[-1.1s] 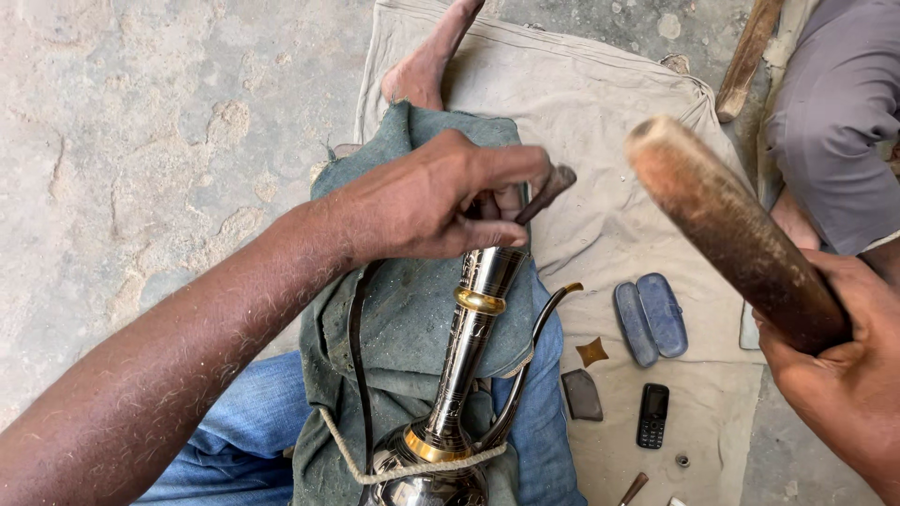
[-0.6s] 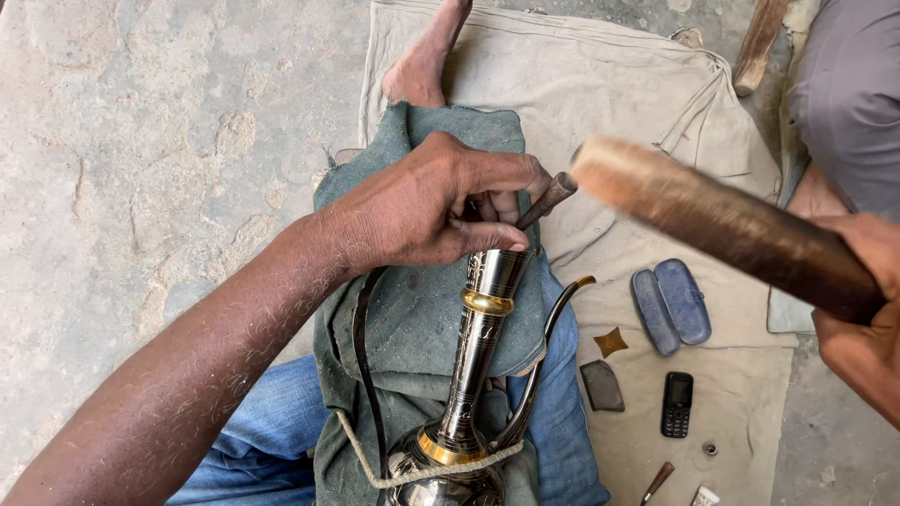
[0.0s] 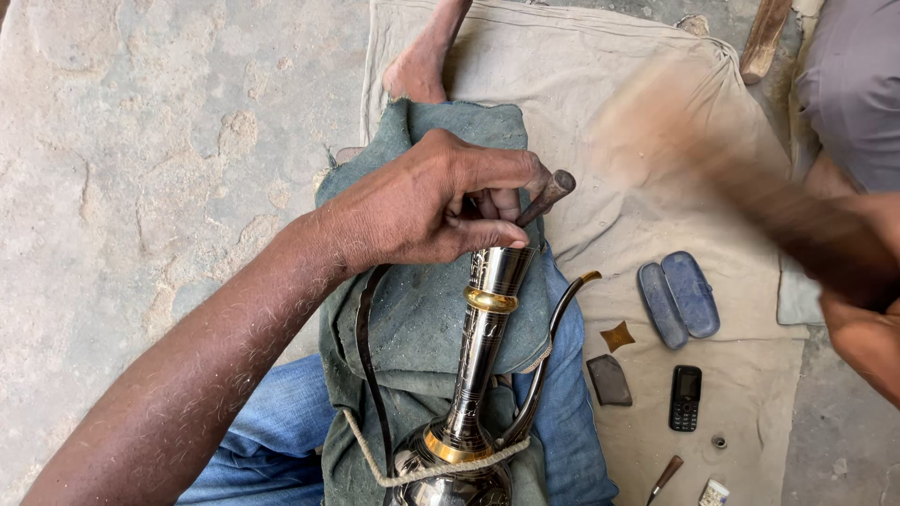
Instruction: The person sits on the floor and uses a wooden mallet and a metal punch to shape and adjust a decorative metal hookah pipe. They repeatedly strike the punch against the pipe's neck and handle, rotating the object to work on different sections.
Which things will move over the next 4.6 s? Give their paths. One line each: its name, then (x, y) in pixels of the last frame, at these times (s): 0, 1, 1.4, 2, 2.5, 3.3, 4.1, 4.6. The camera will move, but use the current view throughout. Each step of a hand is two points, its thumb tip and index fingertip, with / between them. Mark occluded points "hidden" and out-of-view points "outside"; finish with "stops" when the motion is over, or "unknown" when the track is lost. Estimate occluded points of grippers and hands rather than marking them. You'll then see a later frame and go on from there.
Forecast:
wooden mallet stick: (752, 197) outside (814, 157) outside (746, 226) (662, 382) (801, 287) (673, 284)
metal punch: (544, 200) (532, 200) (533, 200) (528, 202) (514, 215) (459, 276) (549, 298) (539, 296)
left hand: (526, 243)/(547, 198) (518, 241)/(548, 201) (514, 243)/(538, 206) (511, 243)/(526, 212) (501, 246)/(516, 223) (467, 332)/(470, 303) (524, 332)/(555, 282) (523, 335)/(542, 276)
right hand: (804, 280)/(803, 236) (822, 274)/(805, 230) (816, 275)/(811, 232) (866, 259)/(875, 247) (844, 286)/(865, 272) (632, 433)/(639, 404) (705, 375)/(723, 347) (718, 359)/(715, 310)

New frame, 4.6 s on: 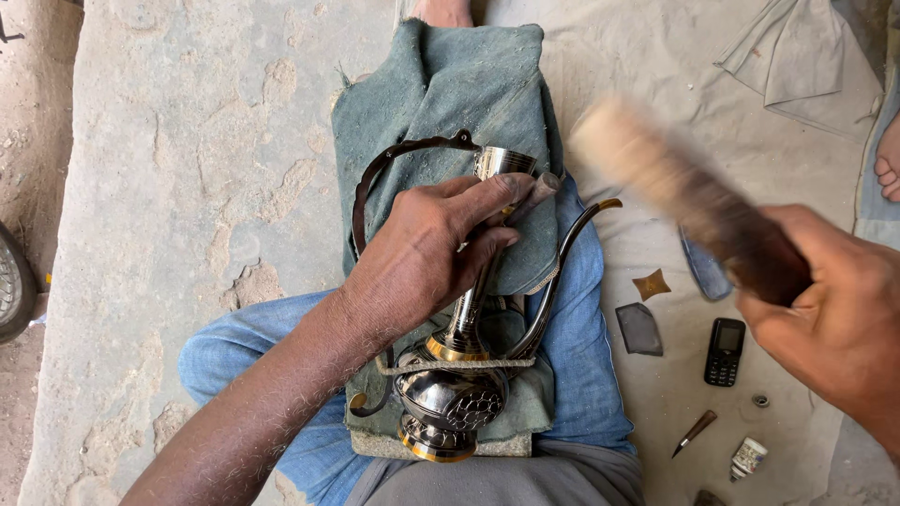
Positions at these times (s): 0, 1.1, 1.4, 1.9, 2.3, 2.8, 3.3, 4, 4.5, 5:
wooden mallet stick: (692, 204) (695, 197) (809, 103) (756, 159) (751, 178) (893, 69) outside (848, 214) (811, 152) (839, 115)
metal punch: (532, 198) (510, 201) (505, 191) (499, 189) (504, 200) (501, 192) (509, 198) (515, 183) (544, 172) (543, 158)
left hand: (516, 238)/(534, 176) (502, 232)/(508, 185) (499, 228)/(503, 175) (494, 231)/(497, 177) (492, 235)/(496, 192) (492, 229)/(496, 185) (489, 236)/(496, 192) (502, 219)/(505, 168) (520, 216)/(538, 155) (497, 211)/(529, 166)
right hand: (737, 282)/(737, 230) (776, 243)/(775, 194) (817, 241)/(812, 215) (849, 249)/(849, 209) (844, 232)/(832, 210) (872, 233)/(881, 221) (899, 253)/outside (765, 256)/(798, 201) (765, 286)/(792, 229) (798, 258)/(863, 175)

